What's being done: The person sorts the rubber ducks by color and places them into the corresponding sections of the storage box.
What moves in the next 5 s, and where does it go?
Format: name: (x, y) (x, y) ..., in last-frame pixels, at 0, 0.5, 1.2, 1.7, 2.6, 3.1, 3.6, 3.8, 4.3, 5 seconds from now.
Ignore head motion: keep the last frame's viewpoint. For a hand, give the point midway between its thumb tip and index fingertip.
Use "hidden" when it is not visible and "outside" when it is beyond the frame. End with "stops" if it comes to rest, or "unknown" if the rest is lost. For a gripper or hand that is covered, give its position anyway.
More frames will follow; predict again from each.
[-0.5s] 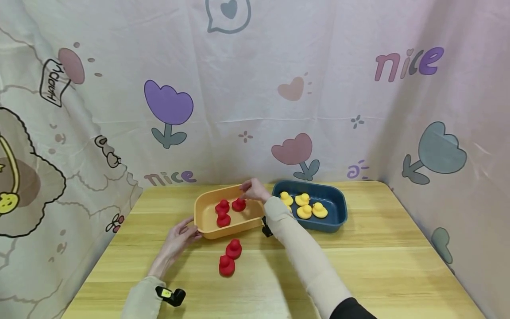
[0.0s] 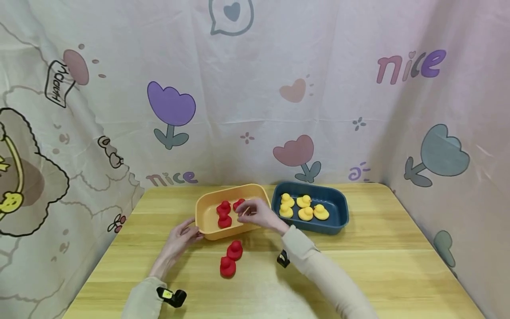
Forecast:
red rubber duck: (235, 251) (235, 251) (235, 251) (235, 251) (236, 253) (236, 252) (237, 248) (237, 245) (236, 230) (238, 211)
right hand: (230, 218) (230, 246) (229, 249) (229, 250) (230, 252) (231, 252) (231, 248) (231, 245) (232, 229) (233, 212)

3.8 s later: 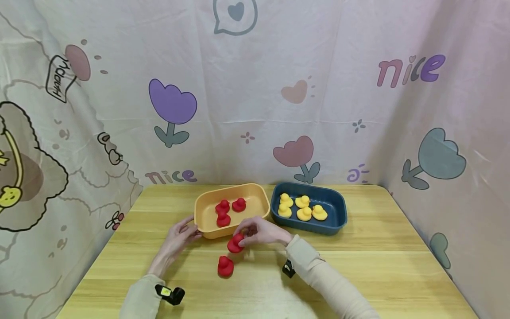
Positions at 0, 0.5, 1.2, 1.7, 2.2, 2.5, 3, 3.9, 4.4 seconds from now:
red rubber duck: (236, 244) (236, 229) (238, 210) (238, 214) (238, 215) (238, 216) (243, 218) stops
right hand: (230, 243) (232, 227) (233, 211) (233, 213) (233, 214) (233, 215) (232, 214) (218, 264) (217, 265)

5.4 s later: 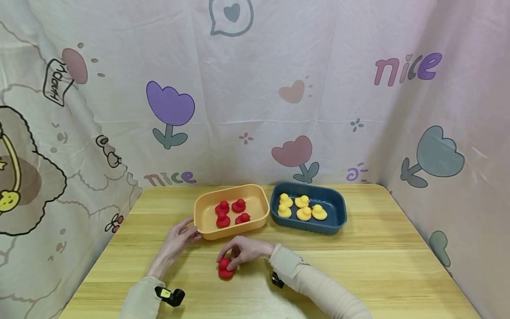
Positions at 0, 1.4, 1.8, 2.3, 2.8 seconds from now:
red rubber duck: (226, 269) (231, 240) (237, 221) (247, 204) (249, 204)
right hand: (216, 269) (224, 240) (231, 219) (240, 204) (243, 203)

